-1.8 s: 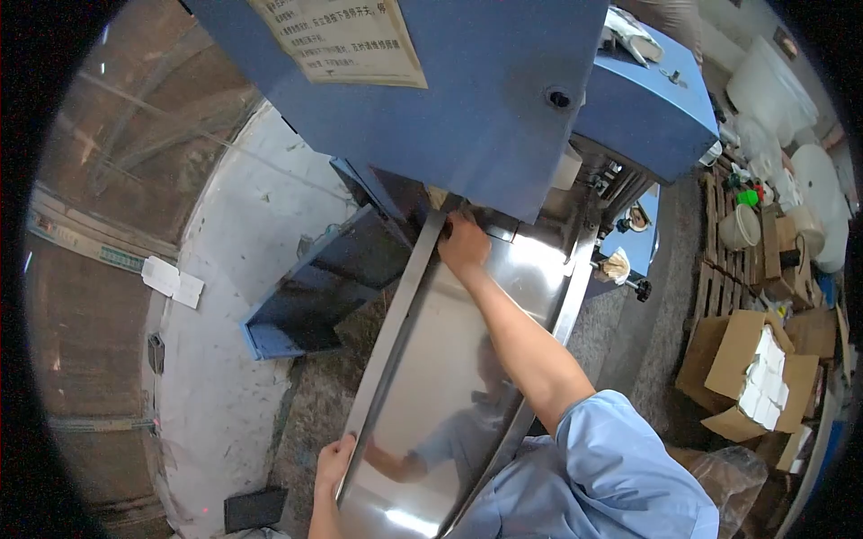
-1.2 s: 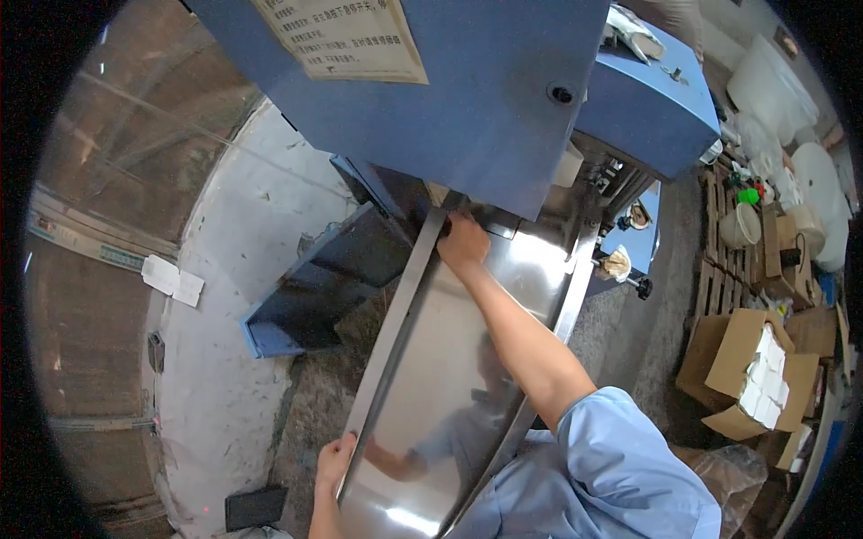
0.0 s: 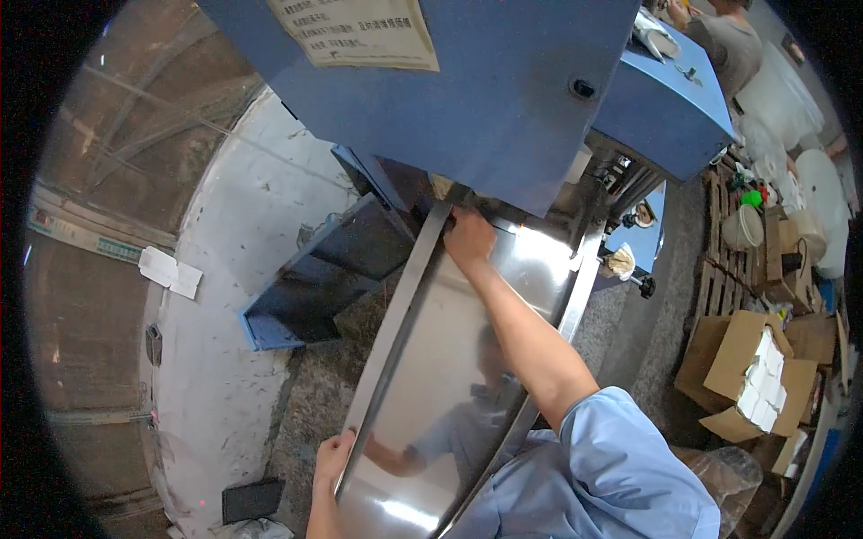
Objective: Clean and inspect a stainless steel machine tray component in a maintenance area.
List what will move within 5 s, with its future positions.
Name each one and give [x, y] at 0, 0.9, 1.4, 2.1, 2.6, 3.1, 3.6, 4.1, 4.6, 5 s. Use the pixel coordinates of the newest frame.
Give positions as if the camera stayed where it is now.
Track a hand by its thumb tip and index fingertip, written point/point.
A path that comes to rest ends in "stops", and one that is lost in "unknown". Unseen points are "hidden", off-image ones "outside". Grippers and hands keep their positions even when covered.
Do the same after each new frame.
stainless steel tray: [452, 375] [453, 376] [452, 377] [452, 380] [451, 379] [453, 377] [456, 387] [453, 389] stops
right hand: [458, 225]/[456, 209] [457, 224]/[458, 215] [458, 223]/[457, 213] [455, 222]/[456, 216] [459, 221]/[456, 210] [462, 225]/[460, 215] [466, 210]/[466, 198] [461, 211]/[463, 206] stops

